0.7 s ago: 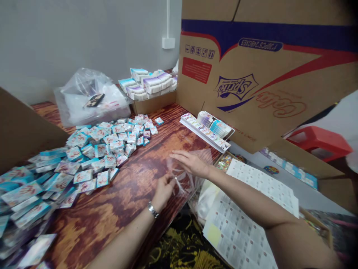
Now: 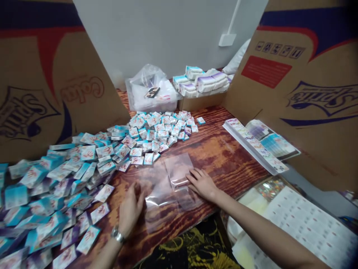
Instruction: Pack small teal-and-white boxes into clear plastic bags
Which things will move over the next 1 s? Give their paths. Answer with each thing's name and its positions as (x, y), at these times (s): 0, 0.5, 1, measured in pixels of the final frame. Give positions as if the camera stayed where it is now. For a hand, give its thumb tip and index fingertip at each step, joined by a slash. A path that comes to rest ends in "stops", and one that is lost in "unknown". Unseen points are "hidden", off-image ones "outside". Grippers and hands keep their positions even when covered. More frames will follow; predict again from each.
left hand: (144, 191)/(138, 182) (172, 206)/(168, 185) (171, 214)/(166, 188)
right hand: (190, 184)/(187, 175) (174, 167)/(171, 163) (160, 154)/(153, 145)

